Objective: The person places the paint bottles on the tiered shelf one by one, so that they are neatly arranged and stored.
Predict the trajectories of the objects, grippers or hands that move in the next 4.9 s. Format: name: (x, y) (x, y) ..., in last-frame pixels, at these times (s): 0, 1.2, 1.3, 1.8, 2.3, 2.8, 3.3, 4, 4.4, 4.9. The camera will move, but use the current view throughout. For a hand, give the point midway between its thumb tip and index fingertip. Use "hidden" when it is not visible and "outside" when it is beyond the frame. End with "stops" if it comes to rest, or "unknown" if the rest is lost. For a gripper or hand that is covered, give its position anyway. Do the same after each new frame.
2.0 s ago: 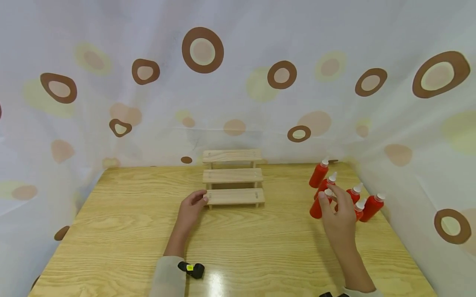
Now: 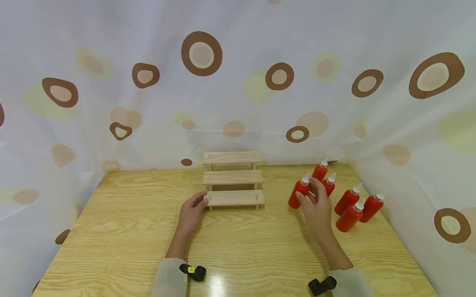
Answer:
red paint bottle: (299, 193) (240, 153) (237, 152) (225, 146) stops
right hand: (306, 183) (248, 143) (245, 141) (231, 136) (228, 135) (230, 135) (251, 152) (307, 185) (345, 205) (359, 207)

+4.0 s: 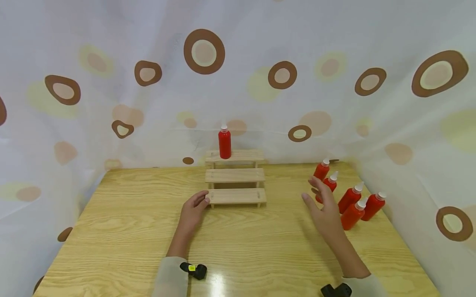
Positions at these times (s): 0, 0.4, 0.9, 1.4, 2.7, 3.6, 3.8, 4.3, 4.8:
red paint bottle: (353, 215) (353, 215) (352, 215) (352, 215) (303, 186) (267, 161) (261, 155) (250, 146) (247, 142)
right hand: (309, 184) (347, 203) (361, 205) (359, 205) (311, 177) (275, 151) (269, 144) (257, 135) (253, 132)

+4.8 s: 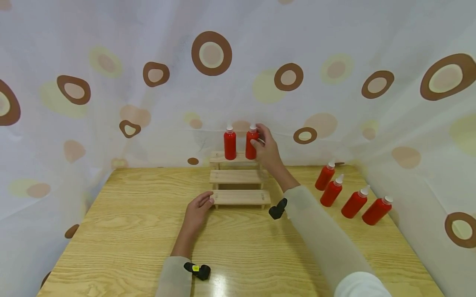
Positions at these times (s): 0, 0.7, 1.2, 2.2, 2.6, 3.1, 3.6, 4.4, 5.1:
red paint bottle: (377, 210) (377, 210) (377, 210) (379, 210) (379, 211) (387, 202) (356, 187) (284, 171) (245, 165)
right hand: (258, 133) (283, 145) (332, 173) (385, 199) (387, 199) (396, 192) (364, 177) (293, 160) (251, 156)

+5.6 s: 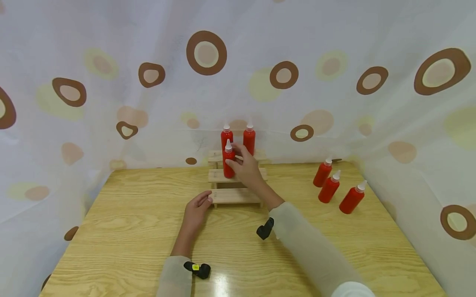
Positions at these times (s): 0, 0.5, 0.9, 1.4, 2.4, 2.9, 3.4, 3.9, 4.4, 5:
red paint bottle: (353, 198) (353, 198) (353, 198) (353, 198) (353, 198) (352, 198) (352, 198) (336, 190) (291, 181) (265, 172)
right hand: (234, 152) (232, 154) (242, 157) (287, 168) (361, 188) (361, 187) (360, 186) (343, 179) (301, 170) (272, 161)

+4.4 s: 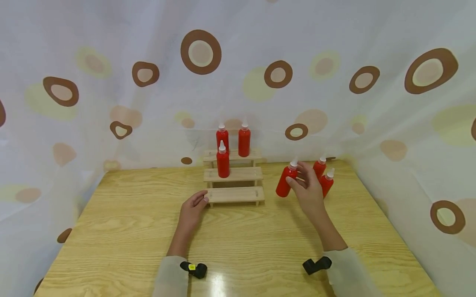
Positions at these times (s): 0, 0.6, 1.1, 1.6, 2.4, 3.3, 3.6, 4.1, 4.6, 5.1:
red paint bottle: (286, 180) (260, 171) (249, 163) (245, 160) stops
red paint bottle: (326, 184) (326, 184) (326, 184) (326, 184) (326, 184) (326, 184) (326, 184) (324, 186) (324, 186) (314, 184)
right hand: (296, 168) (268, 160) (255, 154) (251, 151) (254, 153) (323, 170) (334, 174) (332, 177) (330, 176) (320, 175)

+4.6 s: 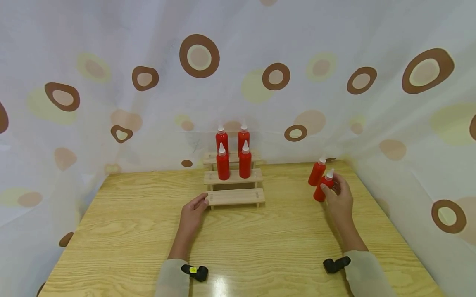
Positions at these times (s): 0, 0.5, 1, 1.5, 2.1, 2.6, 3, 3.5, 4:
red paint bottle: (324, 186) (314, 184) (282, 183) (251, 186) (226, 186) stops
right hand: (329, 177) (320, 175) (289, 174) (256, 177) (231, 177) (228, 177) (260, 169) (316, 165) (325, 165)

